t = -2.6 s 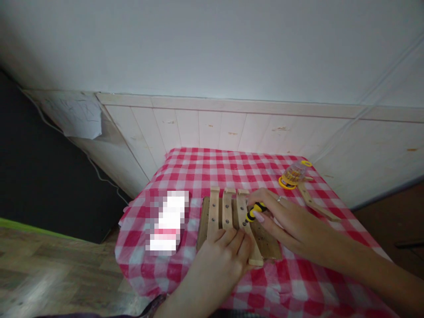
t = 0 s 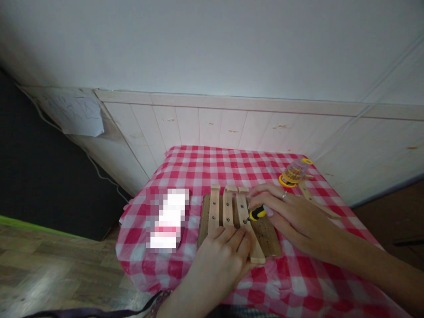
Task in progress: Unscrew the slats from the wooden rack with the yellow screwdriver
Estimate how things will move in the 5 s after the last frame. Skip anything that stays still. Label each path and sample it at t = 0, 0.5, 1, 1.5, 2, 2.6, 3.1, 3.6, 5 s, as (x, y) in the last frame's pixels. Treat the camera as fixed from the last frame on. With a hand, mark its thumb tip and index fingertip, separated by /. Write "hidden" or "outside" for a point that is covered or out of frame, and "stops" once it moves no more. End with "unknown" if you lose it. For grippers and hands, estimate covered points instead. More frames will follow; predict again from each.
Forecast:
yellow and black screwdriver: (259, 213) (262, 212) (261, 219) (262, 207) (262, 211) (264, 206) (271, 213) (268, 214) hidden
right hand: (266, 208)/(249, 210) (270, 208)/(246, 201) (279, 222)/(254, 224) (257, 203)/(252, 200) (263, 209)/(252, 198) (264, 193)/(255, 191) (252, 218)/(243, 221) (250, 217)/(245, 223) unknown

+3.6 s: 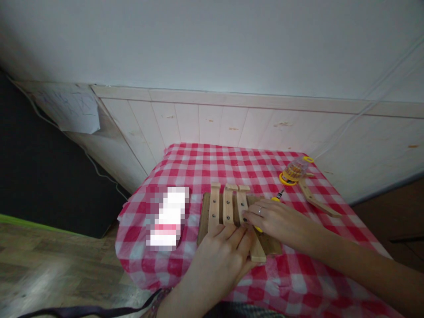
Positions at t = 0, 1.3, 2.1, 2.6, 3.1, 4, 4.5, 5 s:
yellow and black screwdriver: (268, 212) hidden (253, 209) hidden hidden (249, 214) hidden hidden

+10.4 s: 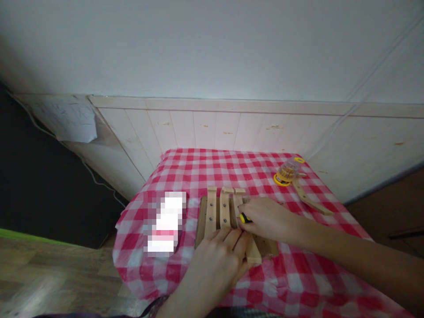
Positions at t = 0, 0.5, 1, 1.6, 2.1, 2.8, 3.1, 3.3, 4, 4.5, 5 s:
yellow and black screwdriver: (245, 218) (271, 187) (255, 200) (256, 202) (253, 203) (260, 207) (256, 205) (253, 206) (259, 206) (262, 211) (258, 202)
left hand: (249, 263)/(248, 244) (251, 259)/(248, 236) (251, 262)/(247, 237) (253, 260)/(248, 238) (252, 260)/(249, 237) (253, 263)/(250, 237) (257, 264)/(250, 237) (258, 264)/(251, 237) (262, 264)/(251, 238) stops
right hand: (241, 218)/(247, 222) (257, 180)/(259, 184) (249, 192)/(250, 198) (262, 185)/(253, 200) (255, 187)/(254, 193) (258, 202)/(264, 198) (261, 199)/(255, 195) (258, 202)/(252, 196) (253, 209)/(261, 205) (271, 209)/(255, 209) (266, 196)/(263, 180)

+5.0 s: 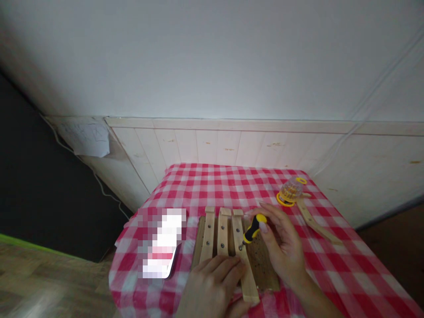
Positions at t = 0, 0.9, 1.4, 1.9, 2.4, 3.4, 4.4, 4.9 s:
yellow and black screwdriver: (253, 229) (258, 237) (252, 230) (255, 226) (266, 232) (251, 240) (258, 228) (251, 235)
left hand: (261, 301)/(248, 266) (257, 300)/(248, 267) (257, 300)/(248, 267) (255, 298)/(249, 266) (252, 301)/(250, 265) (247, 295)/(249, 269) stops
right hand: (261, 222)/(258, 206) (259, 234)/(265, 229) (258, 229)/(246, 216) (265, 222)/(260, 204) (242, 247)/(235, 243) (236, 239)/(241, 241) (242, 238)/(237, 245) (236, 241)/(240, 235)

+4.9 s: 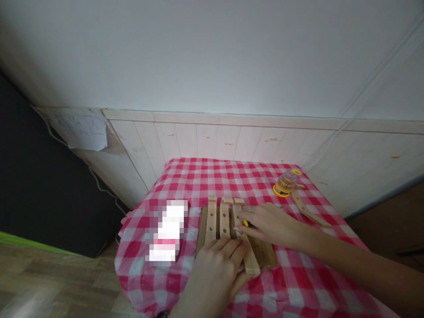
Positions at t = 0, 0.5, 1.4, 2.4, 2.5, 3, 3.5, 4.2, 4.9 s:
yellow and black screwdriver: (251, 222) (252, 227) (253, 228) (250, 227) (250, 227) (252, 232) (252, 225) (254, 229) (251, 230)
right hand: (237, 227)/(241, 222) (243, 229)/(242, 231) (240, 230)/(244, 230) (239, 228)/(243, 228) (239, 227)/(244, 229) (246, 232)/(243, 232) (239, 227)/(240, 222) (248, 227)/(244, 230) (243, 231)/(239, 229)

